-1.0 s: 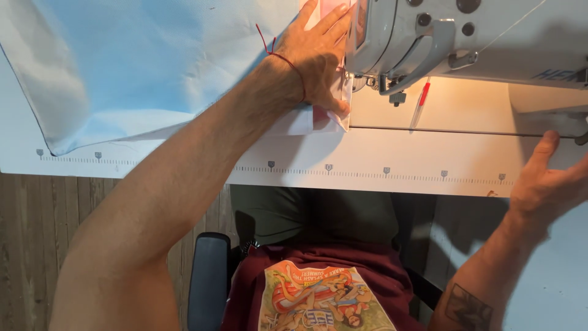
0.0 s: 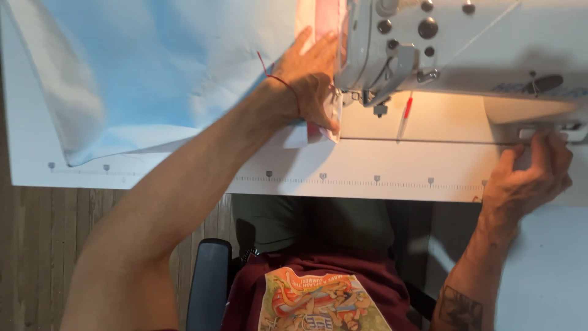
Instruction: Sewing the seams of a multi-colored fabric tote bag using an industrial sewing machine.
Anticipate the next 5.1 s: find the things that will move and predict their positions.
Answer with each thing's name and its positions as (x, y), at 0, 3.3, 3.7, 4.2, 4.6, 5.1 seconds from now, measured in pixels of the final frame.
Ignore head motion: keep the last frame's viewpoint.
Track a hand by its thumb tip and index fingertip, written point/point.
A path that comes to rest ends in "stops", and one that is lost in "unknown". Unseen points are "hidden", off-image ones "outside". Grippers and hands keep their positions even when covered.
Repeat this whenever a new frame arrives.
blue, pink and white tote bag: (175, 64) (188, 40) (176, 49) (65, 98) (59, 108) (63, 112)
red seam ripper: (406, 111) (406, 111) (411, 112) (295, 136) (271, 118) (268, 123)
left hand: (331, 129)/(334, 65) (334, 136)/(350, 49) (326, 139)/(329, 44) (269, 157)/(242, 108) (234, 177)/(235, 151) (230, 199)/(229, 187)
right hand: (524, 154)/(537, 139) outside (390, 131)/(423, 137) (290, 158)/(299, 158) (262, 144)/(260, 121) (264, 136)/(274, 132)

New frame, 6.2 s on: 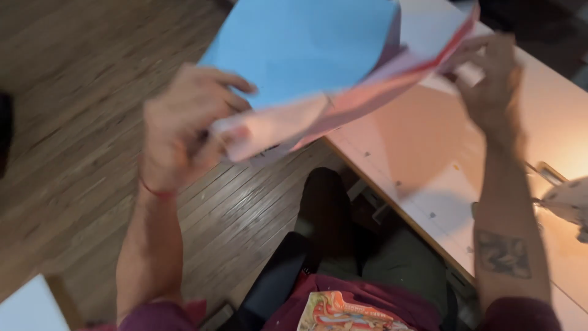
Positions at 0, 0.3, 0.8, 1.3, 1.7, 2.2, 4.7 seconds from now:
blue, pink and white tote bag: (326, 69) (280, 167) (258, 318) (229, 282) (178, 239) (204, 203) (209, 200)
red seam ripper: (495, 204) (504, 234) outside outside hidden hidden hidden
left hand: (251, 137)/(239, 124) (72, 256)/(95, 218) (176, 257)/(165, 223) (139, 253)/(138, 203) (69, 240)/(38, 205) (67, 226)/(50, 217) (180, 189)/(153, 134)
right hand: (438, 75)/(448, 66) outside (278, 180)/(266, 156) (232, 145)/(240, 132) (251, 138)/(242, 127) (283, 137)/(283, 130) (221, 139)/(222, 124)

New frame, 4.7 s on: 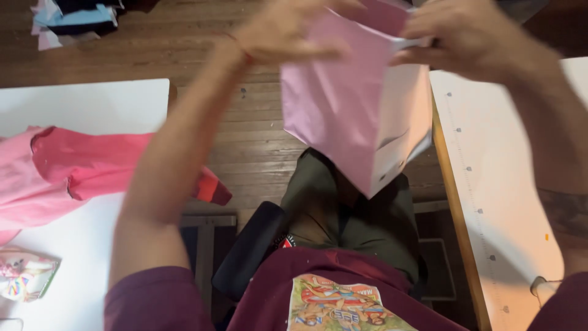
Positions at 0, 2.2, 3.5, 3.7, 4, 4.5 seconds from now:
blue, pink and white tote bag: (356, 101) outside outside outside outside outside
left hand: (362, 70)/(374, 15) outside outside outside outside outside
right hand: (404, 59)/(410, 49) outside outside outside outside outside

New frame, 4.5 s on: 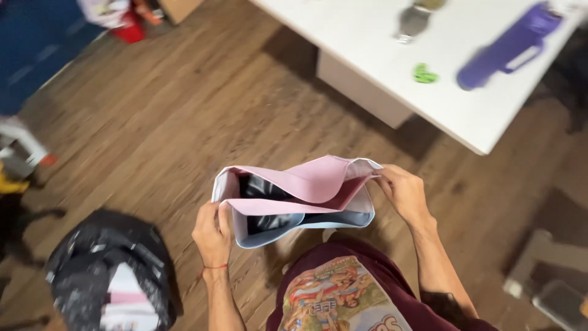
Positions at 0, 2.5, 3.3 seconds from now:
blue, pink and white tote bag: (296, 200) outside outside
left hand: (225, 207)/(222, 206) outside outside/(546, 27)
right hand: (377, 181)/(375, 173) outside outside

